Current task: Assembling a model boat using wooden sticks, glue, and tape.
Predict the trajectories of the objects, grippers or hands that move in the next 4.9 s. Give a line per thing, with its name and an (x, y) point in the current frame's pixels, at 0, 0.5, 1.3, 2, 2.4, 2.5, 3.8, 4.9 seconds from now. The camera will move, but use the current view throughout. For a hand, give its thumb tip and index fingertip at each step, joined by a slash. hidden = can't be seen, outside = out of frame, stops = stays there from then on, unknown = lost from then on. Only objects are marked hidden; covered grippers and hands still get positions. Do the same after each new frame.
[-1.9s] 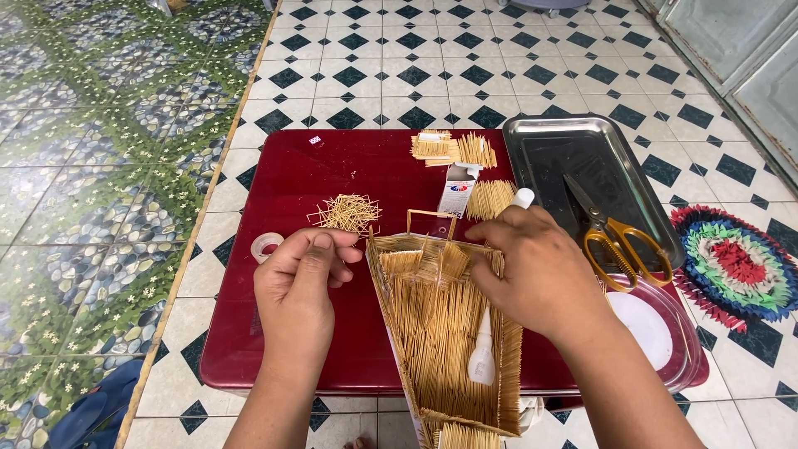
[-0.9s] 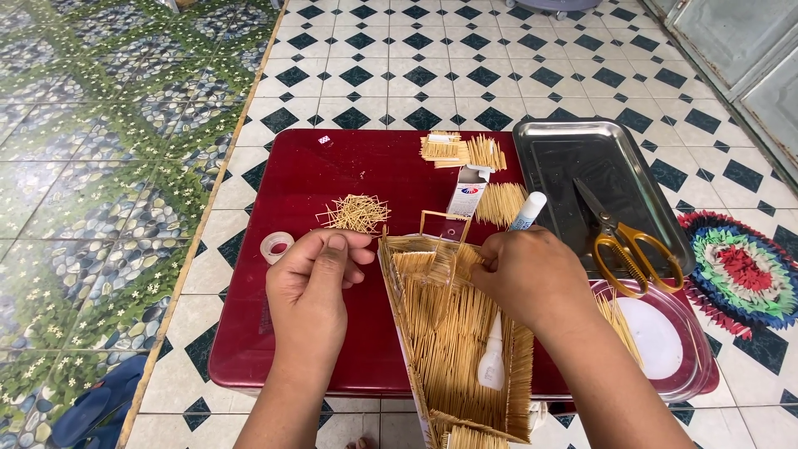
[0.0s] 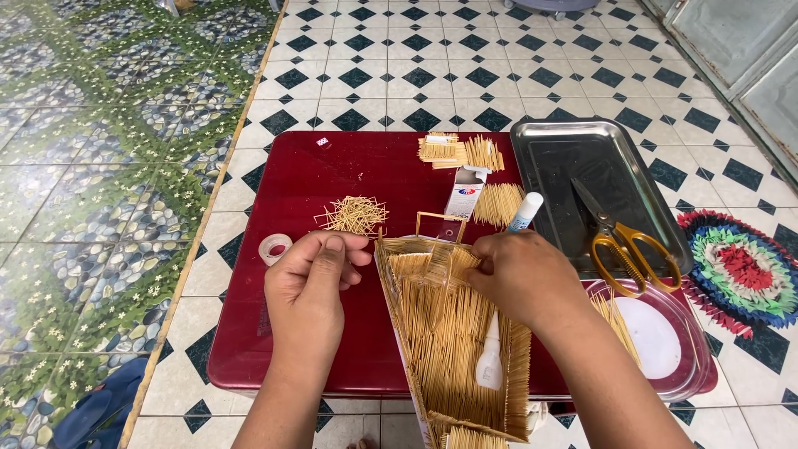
small white super glue bottle: (489, 368) (489, 368) (489, 368) (488, 350) (487, 340) (493, 342) (462, 311) (467, 310)
white pointed glue cap: (494, 329) (494, 329) (494, 329) (483, 325) (477, 323) (487, 301) (442, 283) (397, 268)
left hand: (336, 238)/(363, 243) (336, 234)/(364, 236) (331, 234)/(353, 231) (338, 239)/(362, 237) (333, 237)/(357, 235) (335, 235)/(359, 234) (453, 283)/(462, 276) (384, 250)/(412, 240)
right hand: (475, 275)/(474, 258) (585, 222)/(578, 216) (503, 312)/(507, 311) (478, 351)/(502, 342) (476, 351)/(488, 341) (476, 327)/(487, 298) (446, 325)/(449, 307) (451, 330)/(448, 314)

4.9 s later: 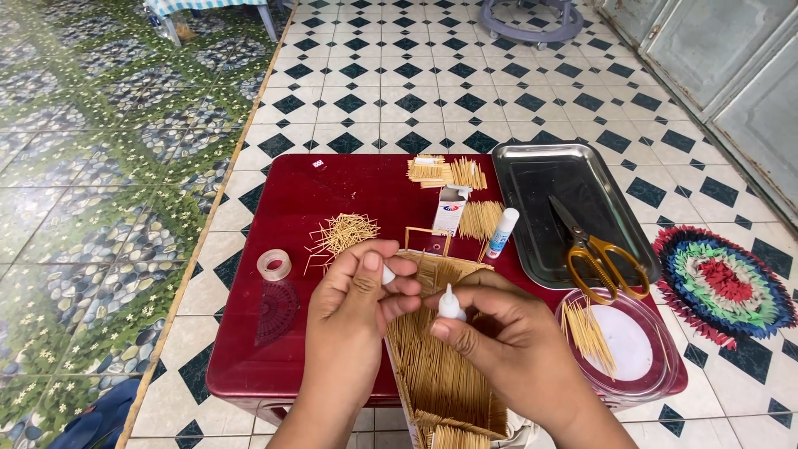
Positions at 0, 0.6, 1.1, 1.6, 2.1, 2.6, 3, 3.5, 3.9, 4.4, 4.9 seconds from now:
small white super glue bottle: (450, 312) (464, 297) (467, 317) (467, 321) (469, 319) (472, 325) (471, 322) (474, 326) (469, 324) (465, 313) (470, 314)
white pointed glue cap: (387, 274) (408, 305) (428, 332) hidden hidden hidden hidden hidden hidden hidden hidden
left hand: (375, 257)/(400, 248) (476, 323)/(476, 291) (482, 333)/(492, 308) (485, 334)/(481, 334) (484, 334)/(478, 336) (487, 341)/(492, 336) (485, 340)/(491, 335) (502, 350)/(496, 340) (495, 342)/(501, 346) (469, 320)/(470, 311) (491, 336)/(496, 301)
right hand: (435, 330)/(433, 315) (466, 305)/(459, 297) (477, 316)/(466, 294) (478, 309)/(476, 294) (484, 305)/(485, 282) (525, 287)/(510, 280) (507, 289)/(492, 274) (496, 295)/(491, 292) (499, 294)/(488, 298) (481, 304)/(483, 295) (479, 316)/(477, 303)

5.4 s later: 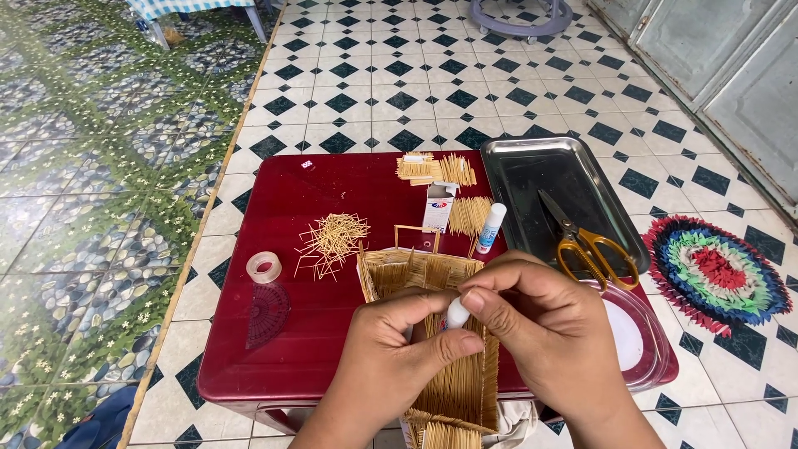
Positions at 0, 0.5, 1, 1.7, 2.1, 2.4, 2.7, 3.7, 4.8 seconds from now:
small white super glue bottle: (456, 313) (478, 300) (419, 323) (413, 332) (405, 328) (400, 339) (401, 338) (386, 334) (384, 330)
white pointed glue cap: hidden (401, 285) (394, 278) (417, 278) (413, 278) (411, 279) (416, 280) (402, 281) (401, 281)
left hand: (484, 342)/(479, 304) (391, 275)/(394, 232) (375, 274)/(379, 239) (399, 282)/(398, 252) (396, 281)/(402, 265) (391, 278)/(401, 271) (400, 278)/(404, 270) (382, 269)/(383, 257) (379, 270)/(381, 262)
right hand: (468, 300)/(464, 293) (499, 273)/(494, 275) (438, 309)/(436, 297) (424, 321)/(422, 310) (412, 323)/(413, 311) (436, 327)/(426, 283) (445, 312)/(422, 272) (434, 329)/(411, 288) (456, 291)/(446, 306)

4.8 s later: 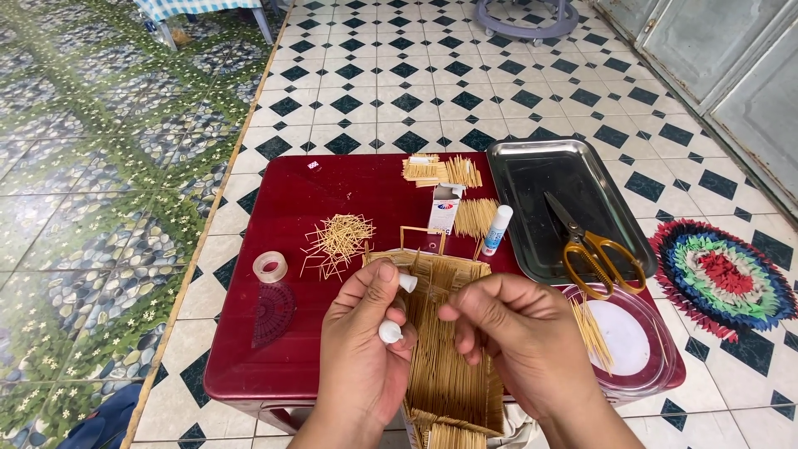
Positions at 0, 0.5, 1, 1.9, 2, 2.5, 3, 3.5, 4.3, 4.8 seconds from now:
small white super glue bottle: (390, 332) (396, 334) (392, 335) (402, 338) (403, 339) (389, 329) (397, 337) (405, 340) (399, 337) (425, 351)
white pointed glue cap: (408, 283) (416, 286) (413, 280) (418, 287) (420, 285) (406, 277) (416, 283) (424, 287) (421, 286) (447, 302)
left hand: (386, 271)/(388, 264) (397, 274)/(397, 267) (397, 273)/(394, 252) (405, 278)/(396, 265) (406, 277)/(397, 267) (389, 272)/(389, 265) (400, 276)/(398, 271) (409, 276)/(407, 271) (403, 277)/(407, 274) (428, 283)/(436, 288)
right hand: (464, 293)/(453, 308) (445, 324)/(425, 291) (441, 332)/(418, 286) (439, 325)/(415, 294) (452, 313)/(425, 294) (522, 259)/(515, 287) (490, 283)/(477, 259) (480, 315)/(450, 257) (512, 270)/(514, 239) (442, 317)/(442, 279)

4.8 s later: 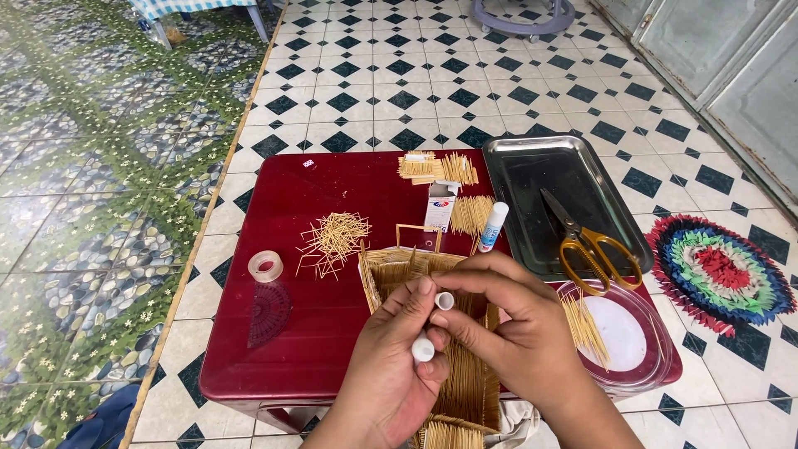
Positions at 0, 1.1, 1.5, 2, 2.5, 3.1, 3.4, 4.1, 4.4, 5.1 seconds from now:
small white super glue bottle: (423, 349) (443, 305) (450, 320) (451, 326) (450, 327) (449, 328) (447, 318) (472, 311) (499, 283) (515, 262)
white pointed glue cap: (444, 301) (501, 274) (511, 296) (497, 318) (496, 321) (490, 320) (490, 309) (517, 295) (545, 270) (557, 254)
small white cardboard glue box: (440, 206) (440, 206) (440, 206) (440, 206) (440, 206) (440, 206) (440, 206) (440, 206) (440, 206) (440, 160)
left hand: (425, 281)/(433, 286) (454, 315)/(464, 290) (473, 340)/(467, 307) (479, 344)/(476, 315) (476, 346)/(474, 306) (476, 343)/(474, 305) (470, 335)/(468, 281) (451, 325)/(450, 275) (410, 270)/(401, 236) (444, 161)/(437, 148)
right hand: (439, 315)/(438, 277) (506, 295)/(503, 266) (507, 314)/(497, 288) (499, 332)/(483, 309) (496, 335)/(484, 311) (487, 323)/(479, 315) (488, 333)/(474, 289) (491, 318)/(489, 296) (517, 286)/(520, 269) (530, 268)/(534, 252)

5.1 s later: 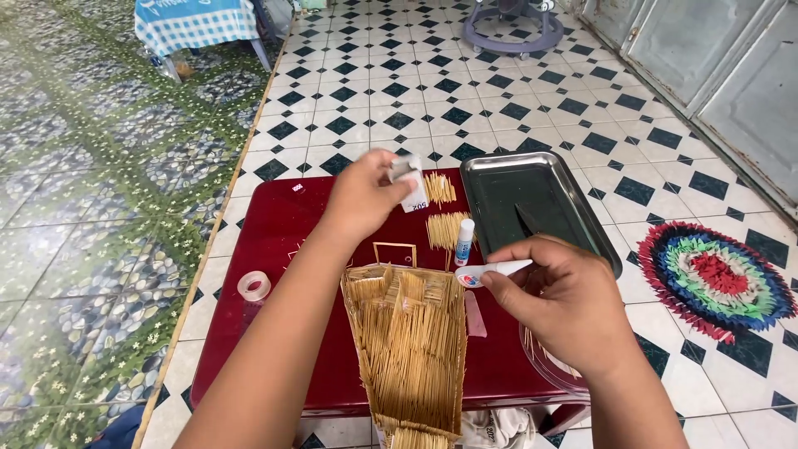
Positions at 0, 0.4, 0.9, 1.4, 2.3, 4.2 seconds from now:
wooden stick model boat: (409, 353) (409, 353) (409, 353) (409, 353) (409, 353) (367, 362)
small white super glue bottle: (473, 276) (469, 288) (426, 314) hidden hidden hidden
white pointed glue cap: (510, 267) (532, 277) (463, 306) hidden hidden hidden
small white cardboard glue box: (409, 183) (389, 309) (407, 325) (437, 353) (449, 413) (356, 421)
left hand: (411, 184)/(406, 173) (394, 301)/(405, 279) (422, 345)/(421, 315) (432, 371)/(433, 350) (284, 383)/(287, 386) outside/(300, 444)
right hand: (487, 281)/(490, 266) (497, 291)/(498, 272) (436, 324)/(435, 303) (468, 298)/(468, 247) (566, 236)/(555, 221) (556, 242)/(543, 235)

